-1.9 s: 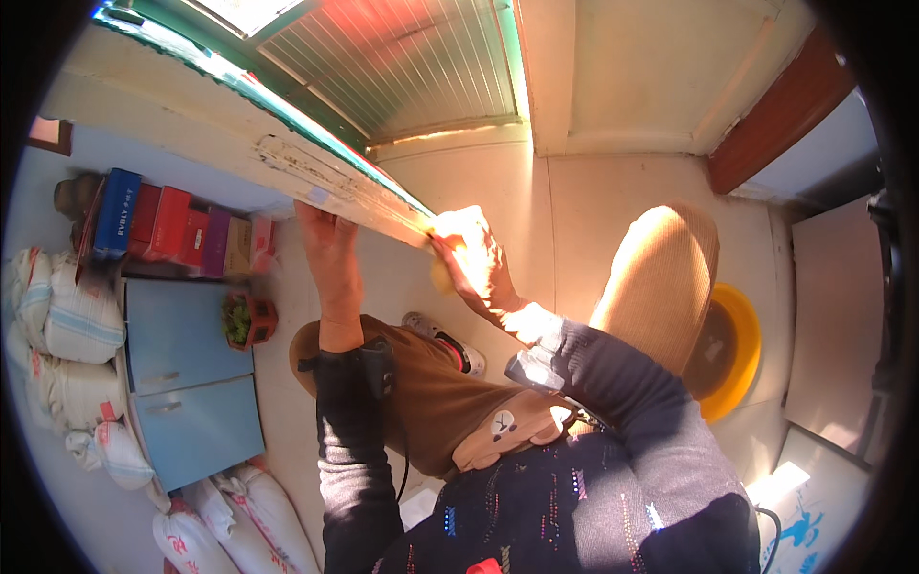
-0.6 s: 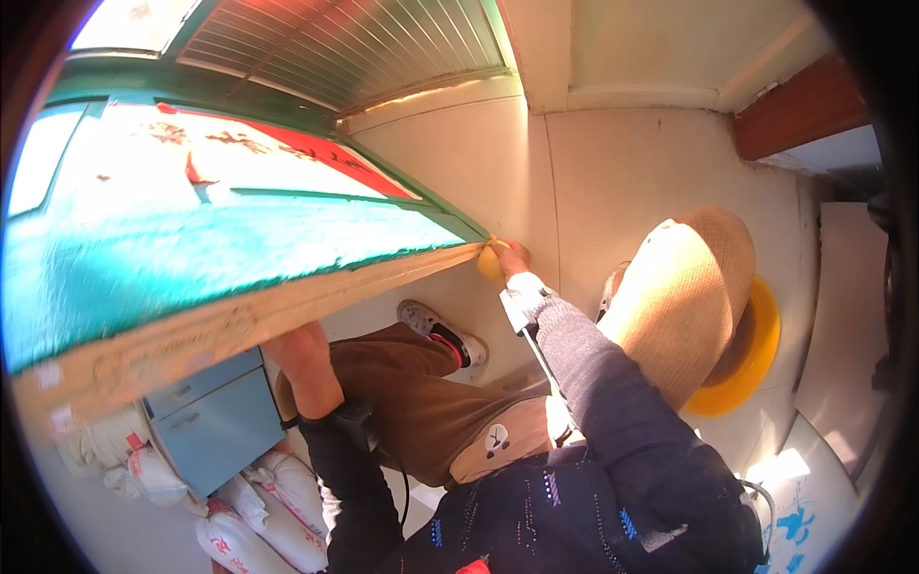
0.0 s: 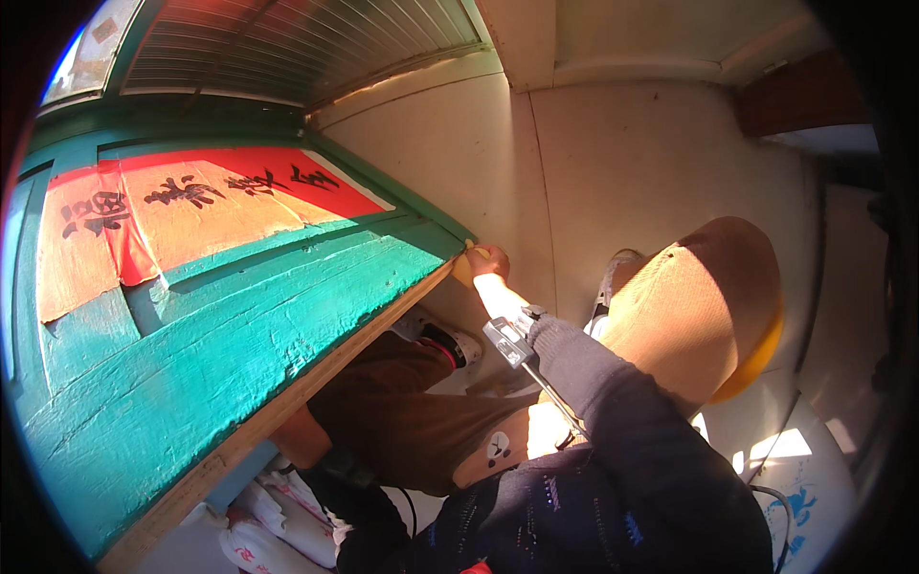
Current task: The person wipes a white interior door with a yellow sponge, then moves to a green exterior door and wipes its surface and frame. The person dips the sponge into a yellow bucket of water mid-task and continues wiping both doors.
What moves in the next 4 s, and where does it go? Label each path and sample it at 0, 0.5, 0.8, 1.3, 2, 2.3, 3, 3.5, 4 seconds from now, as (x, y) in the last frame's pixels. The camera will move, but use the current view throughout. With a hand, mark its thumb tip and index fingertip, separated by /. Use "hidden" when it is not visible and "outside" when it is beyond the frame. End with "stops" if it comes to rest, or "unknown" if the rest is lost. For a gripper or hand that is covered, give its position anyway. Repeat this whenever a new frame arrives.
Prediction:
yellow sponge: (464, 268) (457, 280) (413, 308) (412, 266) (337, 296) (365, 263) (382, 262) (369, 263) (330, 279)
green wooden door with red banner: (201, 287) (198, 281) (198, 281) (177, 293) (175, 308) (173, 304) stops
left hand: (272, 363)/(244, 361) (273, 370)/(247, 367) (275, 375)/(250, 372) (277, 385)/(253, 380) (280, 392)/(257, 387) stops
right hand: (466, 247)/(473, 246) (457, 263)/(465, 259) (426, 281)/(436, 288) (418, 279)/(412, 264) (354, 304)/(348, 295) (371, 275)/(360, 265) (387, 265)/(392, 261) (371, 263)/(380, 260) (343, 298)/(339, 278)

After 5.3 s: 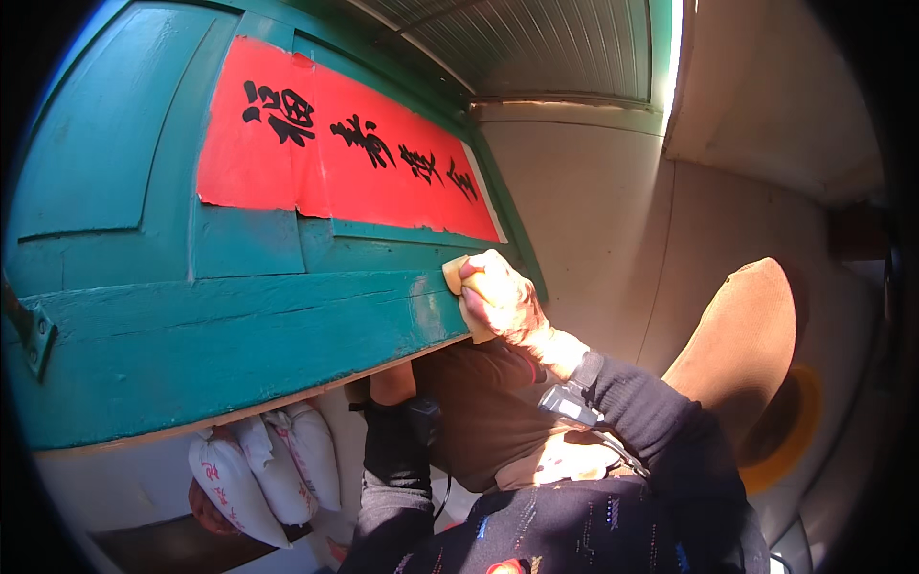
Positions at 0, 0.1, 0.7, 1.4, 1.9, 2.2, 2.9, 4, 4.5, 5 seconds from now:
yellow sponge: (467, 291) (464, 291) (379, 323) (269, 326) (230, 348) (201, 327) (174, 355) (167, 353) (261, 331) (308, 347)
green wooden door with red banner: (251, 222) (250, 224) (224, 215) (226, 146) (235, 106) (247, 93) (246, 85) (220, 70) (220, 74) (147, 177)
left hand: (398, 327)/(384, 310) (384, 321)/(370, 307) (297, 331)/(306, 298) (306, 305)/(311, 268) (316, 290)/(334, 255) (317, 286)/(334, 252) (320, 280)/(330, 249) (303, 289)/(320, 248) (310, 288)/(328, 245) (292, 385)/(287, 356)
right hand: (450, 300)/(444, 279) (453, 293)/(449, 270) (390, 349)/(373, 331) (295, 339)/(267, 334) (233, 339)/(199, 339) (214, 325)/(185, 334) (185, 349)/(152, 362) (183, 347)/(154, 372) (287, 346)/(255, 350) (290, 341)/(285, 330)

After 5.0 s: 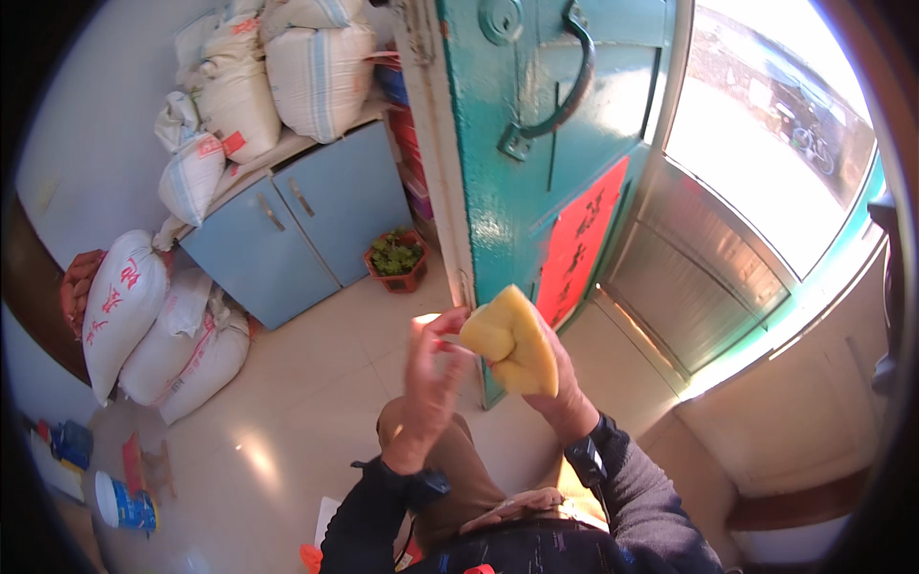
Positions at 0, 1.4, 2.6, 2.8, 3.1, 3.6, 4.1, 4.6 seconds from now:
yellow sponge: (513, 342) (448, 202) (426, 142) (433, 198) (436, 245) (406, 279) (477, 241) outside
green wooden door with red banner: (560, 158) (574, 142) (560, 119) (547, 128) (543, 127) (535, 97) (554, 78) (533, 95)
left hand: (459, 346)/(458, 325) (440, 162)/(434, 162) (424, 129)/(407, 136) (437, 185)/(419, 181) (435, 221)/(420, 215) (400, 260)/(382, 244) (432, 251)/(381, 200) (457, 204)/(423, 198)
right hand: (511, 328)/(498, 316) (607, 68)/(577, 92) (581, 63)/(561, 92) (579, 62)/(559, 92) (570, 61)/(552, 90) (526, 67)/(520, 84) (489, 224)/(489, 165) outside

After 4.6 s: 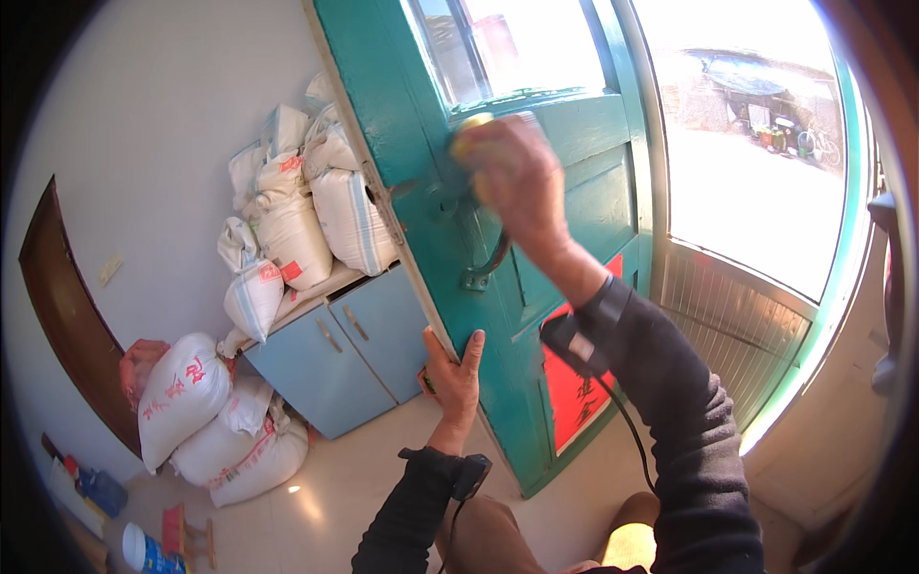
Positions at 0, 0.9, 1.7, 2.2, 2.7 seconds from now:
yellow sponge: (475, 148) (419, 166) (377, 47) (414, 48) (424, 238)
green wooden door with red banner: (524, 237) (520, 225) (509, 224) (510, 224) (525, 232)
left hand: (479, 333)/(453, 330) (483, 336)/(460, 333) (490, 340)/(468, 334) (490, 338)/(469, 333) (443, 344)/(458, 335)
right hand: (487, 156)/(479, 139) (439, 185)/(424, 172) (392, 59)/(390, 43) (418, 35)/(415, 22) (443, 278)/(434, 259)

